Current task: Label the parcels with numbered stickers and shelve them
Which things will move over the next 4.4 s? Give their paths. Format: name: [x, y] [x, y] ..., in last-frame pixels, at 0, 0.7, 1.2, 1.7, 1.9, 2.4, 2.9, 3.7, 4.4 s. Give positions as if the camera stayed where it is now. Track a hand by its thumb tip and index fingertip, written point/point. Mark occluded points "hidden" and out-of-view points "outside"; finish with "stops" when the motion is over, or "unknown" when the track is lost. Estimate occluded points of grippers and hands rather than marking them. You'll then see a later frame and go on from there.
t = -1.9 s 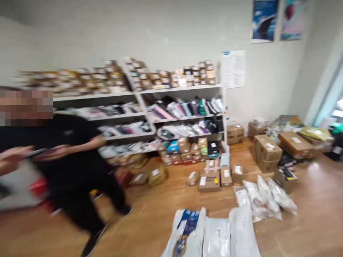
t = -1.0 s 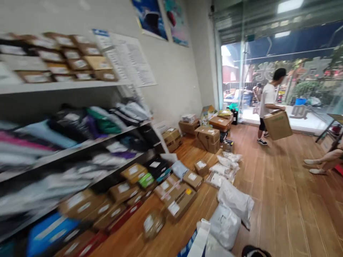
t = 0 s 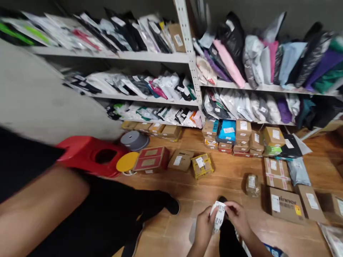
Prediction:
strip of white numbered stickers: [218, 216] [201, 175] [199, 175] [198, 188] [193, 187] [187, 183] [182, 180] [181, 190] [177, 185]
right hand: [225, 208]/[223, 209] [203, 169]/[203, 170] [201, 170]/[201, 169] [202, 181]/[205, 182] [204, 176]/[206, 178] [188, 184]/[189, 179] [182, 176]/[183, 176] [188, 174]/[186, 175] [180, 177]/[182, 176]

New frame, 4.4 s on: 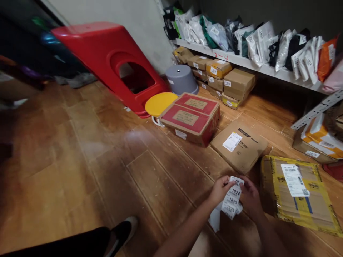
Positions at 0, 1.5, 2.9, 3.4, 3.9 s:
strip of white numbered stickers: [232, 198] [217, 184] [252, 238] [250, 239] [249, 240]
left hand: [237, 182]/[232, 187] [212, 168]/[213, 169] unknown
right hand: [243, 182]/[242, 178] [214, 179]/[218, 180] [251, 230]/[251, 237] unknown

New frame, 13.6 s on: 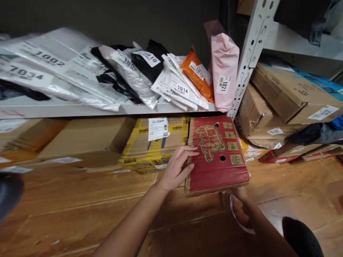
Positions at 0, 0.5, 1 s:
left hand: [193, 163]/[199, 155] [199, 247]/[189, 224] unknown

